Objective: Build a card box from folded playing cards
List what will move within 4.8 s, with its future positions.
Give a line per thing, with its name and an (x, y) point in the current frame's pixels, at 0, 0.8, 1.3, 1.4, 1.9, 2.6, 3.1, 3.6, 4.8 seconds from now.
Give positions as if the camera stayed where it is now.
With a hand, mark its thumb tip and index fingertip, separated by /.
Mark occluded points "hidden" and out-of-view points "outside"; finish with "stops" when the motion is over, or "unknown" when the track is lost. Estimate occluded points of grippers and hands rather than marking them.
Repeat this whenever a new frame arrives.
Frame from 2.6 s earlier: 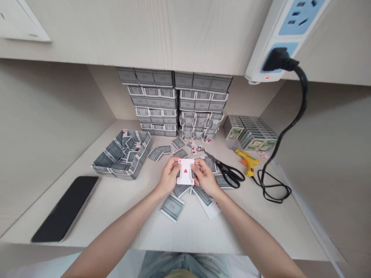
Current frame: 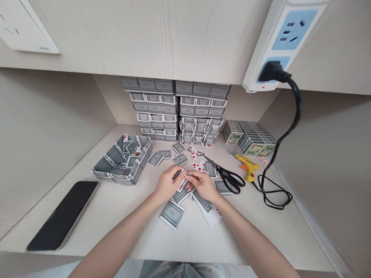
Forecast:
ace of hearts playing card: (183, 182) (182, 181) (183, 182) (183, 182) (183, 184) (182, 191) (184, 174) (184, 177) (181, 173)
left hand: (185, 173)/(185, 173) (184, 170)/(184, 173) (186, 174)/(184, 177) (187, 175)/(184, 177) (186, 172)/(181, 181) (188, 176)/(180, 186) (185, 174)/(179, 172) (186, 177)/(180, 176) (177, 169)/(178, 170)
right hand: (186, 177)/(183, 177) (184, 179)/(183, 180) (185, 180)/(187, 183) (184, 182)/(187, 185) (184, 183)/(191, 191) (184, 183)/(190, 192) (190, 173)/(191, 179) (191, 173)/(190, 170) (185, 177)/(187, 172)

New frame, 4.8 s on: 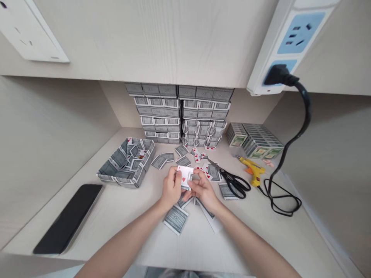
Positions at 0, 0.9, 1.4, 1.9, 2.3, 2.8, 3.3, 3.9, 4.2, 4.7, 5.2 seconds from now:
ace of hearts playing card: (185, 177) (186, 181) (186, 182) (188, 187) (188, 185) (188, 186) (187, 187) (189, 187) (190, 190) (190, 180) (189, 177)
left hand: (181, 173)/(182, 174) (182, 173)/(184, 173) (182, 174)/(185, 174) (185, 178)/(187, 179) (184, 178)/(189, 174) (190, 175)/(194, 177) (190, 175)/(194, 175) (188, 175)/(191, 182) (190, 174)/(188, 185) (191, 167)/(189, 177) (187, 166)/(190, 172)
right hand: (189, 181)/(191, 176) (192, 177)/(193, 177) (194, 176)/(192, 176) (191, 176)/(186, 187) (192, 177)/(187, 182) (191, 179)/(184, 176) (190, 180)/(183, 177) (191, 178)/(185, 183) (189, 177)/(190, 188) (190, 173)/(189, 178) (188, 175)/(185, 174)

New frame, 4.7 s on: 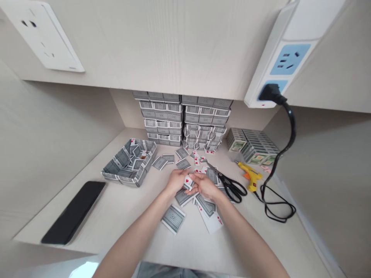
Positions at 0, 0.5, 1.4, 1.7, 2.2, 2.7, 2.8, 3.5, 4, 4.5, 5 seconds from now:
ace of hearts playing card: (188, 182) (188, 179) (189, 175) (189, 177) (183, 162) (188, 174) (188, 173) (188, 174) (189, 175) (190, 176) (197, 172)
left hand: (190, 170)/(188, 179) (187, 169)/(189, 175) (184, 172)/(188, 167) (186, 172)/(191, 168) (178, 166)/(177, 160) (191, 181)/(190, 180) (191, 182)/(190, 181) (188, 184)/(188, 182) (189, 185)/(189, 181) (190, 185)/(189, 183) (186, 167)/(189, 176)
right hand: (189, 176)/(188, 180) (187, 177)/(184, 176) (194, 171)/(188, 171) (193, 173)/(189, 173) (202, 167)/(196, 168) (197, 171)/(194, 166) (196, 171)/(193, 166) (196, 170)/(192, 168) (196, 170)/(192, 170) (194, 171)/(190, 172) (194, 174)/(195, 164)

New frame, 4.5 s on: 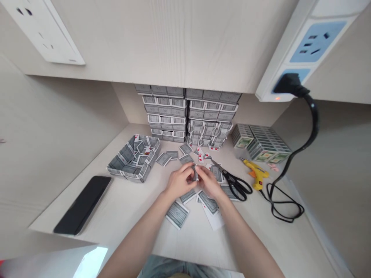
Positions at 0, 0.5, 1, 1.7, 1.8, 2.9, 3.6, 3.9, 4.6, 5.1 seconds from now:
ace of hearts playing card: (194, 173) (201, 169) (191, 161) (192, 168) (192, 167) (194, 169) (193, 169) (191, 168) (193, 167) (193, 171)
left hand: (194, 182)/(193, 180) (189, 163)/(192, 172) (191, 168)/(193, 164) (188, 175)/(192, 160) (188, 175)/(192, 160) (193, 177)/(192, 163) (193, 177)/(193, 163) (192, 174)/(190, 160) (190, 166)/(189, 164) (190, 165)/(188, 163)
right hand: (198, 168)/(194, 169) (198, 171)/(199, 161) (198, 170)/(199, 159) (198, 171)/(198, 167) (197, 172)/(197, 167) (199, 168)/(198, 171) (198, 169)/(197, 173) (196, 171)/(193, 168) (200, 170)/(195, 169) (199, 169)/(199, 164)

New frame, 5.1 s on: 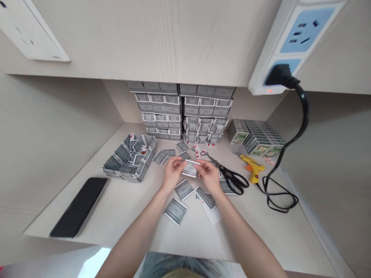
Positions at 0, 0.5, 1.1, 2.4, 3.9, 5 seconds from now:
ace of hearts playing card: (190, 168) (190, 177) (191, 175) (189, 175) (190, 174) (174, 166)
left hand: (186, 163)/(184, 160) (186, 165)/(187, 169) (191, 168)/(190, 174) (186, 165)/(186, 173) (189, 165)/(185, 174) (168, 159)/(168, 157)
right hand: (196, 165)/(195, 161) (190, 169)/(190, 176) (194, 165)/(190, 175) (192, 166)/(189, 176) (197, 166)/(193, 177) (226, 163)/(225, 161)

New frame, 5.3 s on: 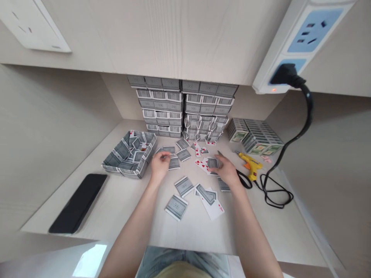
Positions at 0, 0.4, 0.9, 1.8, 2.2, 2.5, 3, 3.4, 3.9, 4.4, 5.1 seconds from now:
pair of red-suit playing cards with diamonds card: (213, 164) (214, 167) (212, 162) (199, 158) (197, 155) (190, 161) (191, 164) (191, 160) (193, 164) stops
left hand: (169, 156)/(170, 154) (172, 157)/(173, 156) (180, 159)/(180, 159) (191, 164)/(191, 169) (185, 158)/(184, 155) (185, 159)/(186, 158) (190, 166)/(185, 162) (188, 163)/(183, 158) (187, 166)/(185, 163) (185, 162)/(184, 164) (185, 162)/(185, 165)
right hand: (212, 167)/(214, 156) (211, 171)/(214, 161) (215, 158)/(218, 162) (205, 158)/(202, 163) (200, 161)/(199, 167) (198, 170)/(191, 162) (198, 162)/(197, 163) (195, 164)/(196, 165) (197, 162)/(198, 167) (195, 164)/(195, 165) (195, 164)/(194, 164)

